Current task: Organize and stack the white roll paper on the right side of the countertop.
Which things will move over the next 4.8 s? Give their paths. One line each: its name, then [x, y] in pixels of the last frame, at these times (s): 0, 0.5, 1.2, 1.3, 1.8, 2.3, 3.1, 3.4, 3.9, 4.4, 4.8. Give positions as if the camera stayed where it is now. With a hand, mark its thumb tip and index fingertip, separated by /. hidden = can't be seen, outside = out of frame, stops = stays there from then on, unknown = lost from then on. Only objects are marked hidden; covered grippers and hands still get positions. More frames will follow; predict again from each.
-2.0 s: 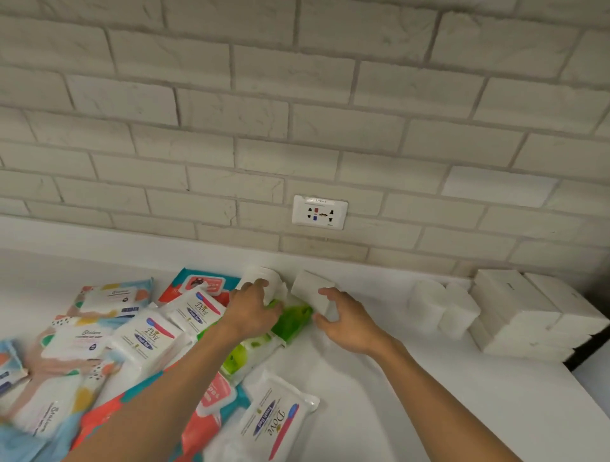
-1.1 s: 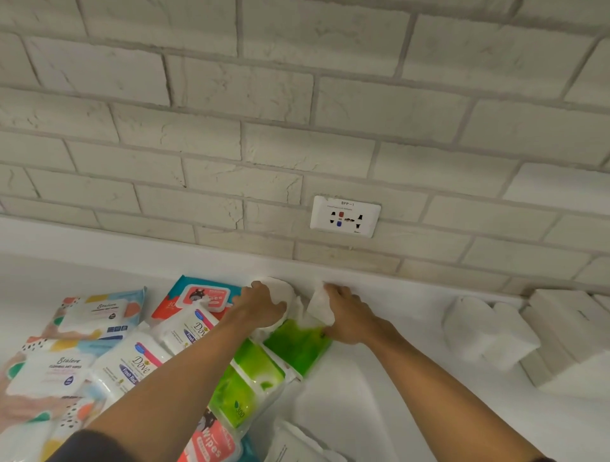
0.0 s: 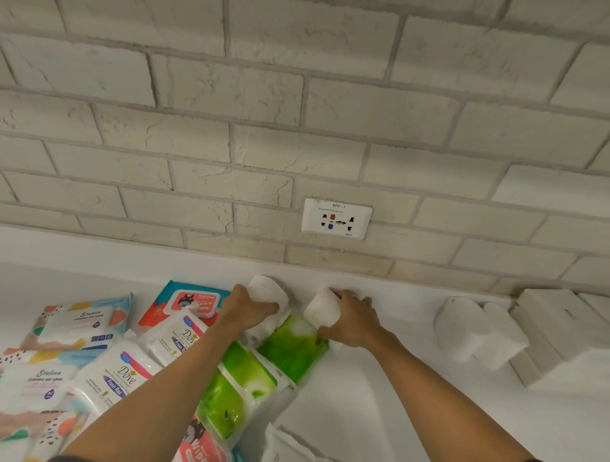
white paper roll: [267, 300] [274, 293] [357, 332] [378, 333] [458, 317] [492, 295] [491, 294] [493, 296] [493, 295] [488, 302] [488, 302]
white paper roll: [324, 310] [345, 307] [436, 372] [456, 375] [539, 353] [543, 304] [525, 300] [525, 299] [534, 299] [531, 305] [531, 305]
left hand: [277, 305]/[248, 291] [283, 300]/[252, 270] [363, 352]/[344, 298] [383, 354]/[364, 300] [478, 322]/[428, 278] [515, 311]/[468, 278] [523, 305]/[471, 279] [521, 313]/[471, 285] [527, 320]/[466, 285] [495, 328]/[454, 289] [455, 372]/[426, 328]
right hand: [314, 334]/[336, 289] [328, 327]/[359, 289] [416, 385]/[451, 340] [437, 388]/[475, 342] [527, 366]/[570, 323] [538, 321]/[558, 272] [533, 321]/[521, 272] [532, 324]/[520, 267] [528, 306]/[527, 268] [551, 292]/[543, 276] [509, 329]/[501, 316]

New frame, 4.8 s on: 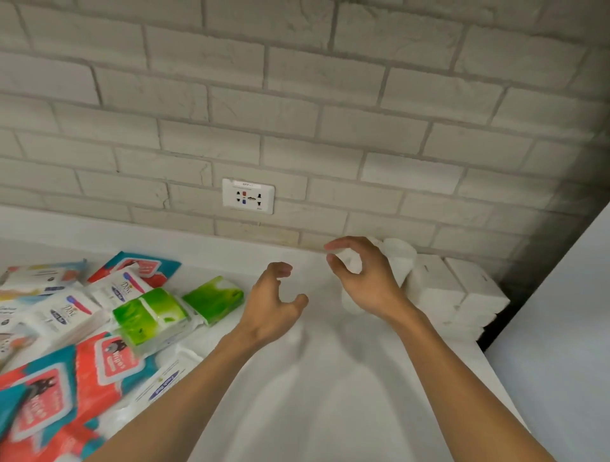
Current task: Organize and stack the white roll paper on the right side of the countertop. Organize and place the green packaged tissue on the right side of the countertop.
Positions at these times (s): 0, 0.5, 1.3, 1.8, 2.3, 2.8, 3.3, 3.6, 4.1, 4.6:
green tissue pack: [151, 317] [151, 317] [172, 315] [180, 319] [165, 323] [140, 323] [142, 327] [154, 324] [205, 301] [262, 283]
green tissue pack: [213, 299] [213, 299] [213, 299] [213, 299] [213, 299] [211, 297] [222, 300] [221, 302] [273, 291] [308, 281]
left hand: [304, 293]/[290, 265] [207, 323]/[203, 295] [133, 327]/[134, 298] [137, 314]/[137, 296] [126, 291]/[127, 290] [102, 293]/[99, 291] [108, 298]/[106, 294] [121, 295]/[121, 290] [181, 277]/[181, 275] [245, 261]/[241, 265]
right hand: [328, 255]/[324, 247] [241, 303]/[234, 296] [158, 326]/[171, 307] [160, 321]/[193, 308] [154, 325]/[170, 302] [217, 288]/[234, 279] [218, 300]/[237, 297] [231, 302]/[247, 291] [277, 293]/[294, 282] [307, 292]/[313, 273]

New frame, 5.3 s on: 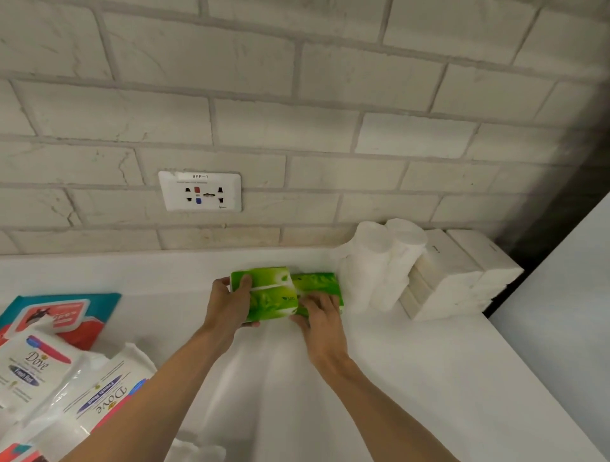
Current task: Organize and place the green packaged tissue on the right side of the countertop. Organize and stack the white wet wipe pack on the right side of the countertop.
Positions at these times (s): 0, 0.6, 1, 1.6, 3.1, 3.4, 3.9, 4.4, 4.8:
green tissue pack: [264, 292] [292, 288] [314, 285] [322, 284] [317, 284] stops
green tissue pack: [318, 290] [318, 310] stops
white Dove wet wipe pack: [195, 452] [195, 452] [195, 452] [195, 452] [195, 452] [197, 456] [203, 448] [220, 440] [204, 446]
left hand: [248, 275]/[239, 278] [276, 269]/[267, 271] [294, 283]/[298, 278] [305, 283]/[292, 281] [117, 442]/[125, 429] outside outside/[131, 449] outside/[127, 461] [61, 446]/[68, 425]
right hand: [294, 315]/[300, 303] [311, 310]/[317, 285] [331, 304]/[339, 291] [340, 300]/[351, 294] [191, 445]/[189, 433] outside/[204, 461] outside outside outside

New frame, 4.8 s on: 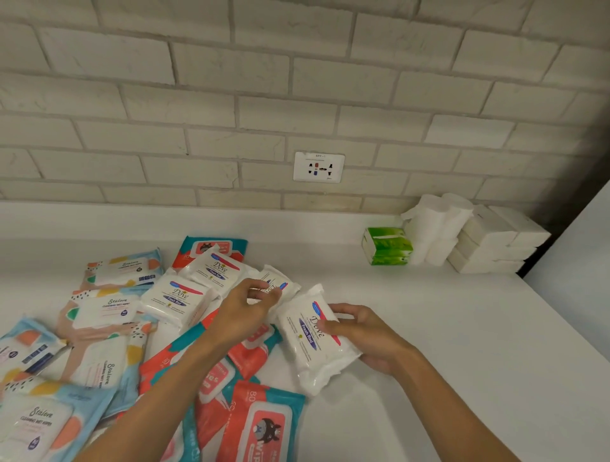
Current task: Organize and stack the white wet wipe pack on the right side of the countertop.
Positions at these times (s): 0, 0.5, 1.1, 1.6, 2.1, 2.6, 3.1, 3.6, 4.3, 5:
white Dove wet wipe pack: [315, 336] [288, 343] [229, 328] [218, 329] [228, 327] [240, 321] [264, 277] [300, 247] [313, 243] [329, 239]
white Dove wet wipe pack: [275, 285] [275, 285] [266, 287] [277, 287] [301, 297] [302, 294] [319, 273] [342, 248] [353, 247] [347, 256]
left hand: [279, 286]/[272, 284] [286, 314]/[275, 311] [222, 308]/[216, 311] [212, 303]/[200, 309] [222, 306]/[217, 309] [238, 294]/[223, 300] [259, 257]/[253, 261] [296, 231]/[292, 241] [308, 228]/[309, 239] [324, 225]/[324, 234]
right hand: [316, 326]/[316, 311] [290, 310]/[284, 311] [268, 283]/[294, 276] [279, 296]/[306, 268] [311, 290]/[315, 273] [286, 298]/[320, 289] [316, 275]/[327, 272] [336, 244]/[348, 249] [349, 255]/[371, 254] [350, 259]/[354, 260]

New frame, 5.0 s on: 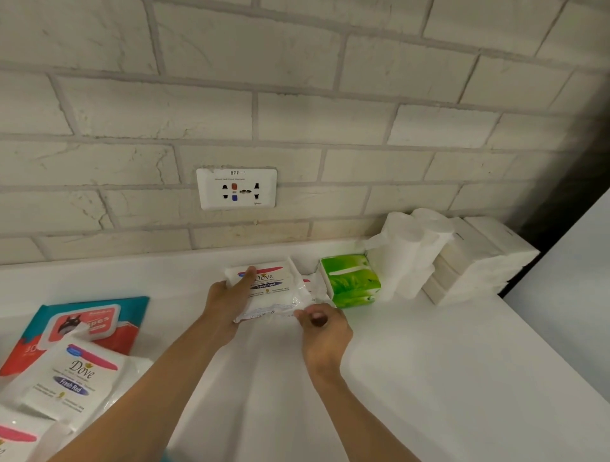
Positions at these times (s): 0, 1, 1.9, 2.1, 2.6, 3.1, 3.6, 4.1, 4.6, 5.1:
white Dove wet wipe pack: [267, 288] [293, 280] [294, 285] stops
white Dove wet wipe pack: [19, 443] [19, 443] [19, 443] [19, 443] [19, 443] [26, 440] [38, 431] [31, 439] [10, 418] [6, 418]
left hand: [257, 270]/[260, 280] [282, 270]/[280, 280] [241, 286]/[239, 286] [196, 316]/[202, 312] [19, 431]/[22, 411] outside outside outside outside outside
right hand: [299, 312]/[304, 313] [306, 297]/[319, 284] [287, 321]/[295, 319] [236, 355]/[238, 354] outside outside outside/[3, 454] outside/[2, 459] [56, 385]/[151, 345] [51, 394]/[127, 366]

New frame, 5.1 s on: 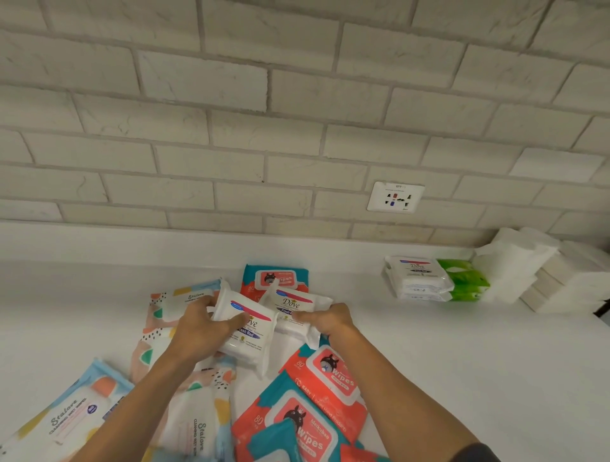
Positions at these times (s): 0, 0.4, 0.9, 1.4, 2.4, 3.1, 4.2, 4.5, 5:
white Dove wet wipe pack: [245, 327] [251, 321] [292, 299] [368, 270] [407, 249] [419, 247] [429, 248] [430, 248] [438, 246]
white Dove wet wipe pack: [294, 310] [306, 306] [360, 305] [432, 279] [445, 257] [447, 265] stops
left hand: [248, 315]/[226, 297] [256, 308]/[235, 293] [300, 287]/[286, 276] [377, 258]/[363, 254] [414, 240]/[406, 241] [425, 238]/[417, 241] [426, 243]/[419, 245] [419, 239]/[412, 255] [408, 242]/[405, 244]
right hand: [286, 312]/[313, 309] [300, 312]/[312, 304] [357, 309]/[364, 299] [425, 280]/[439, 279] [435, 258]/[439, 263] [464, 237]/[459, 242] [446, 243]/[446, 240] [449, 244]/[447, 243] [454, 246]/[450, 242]

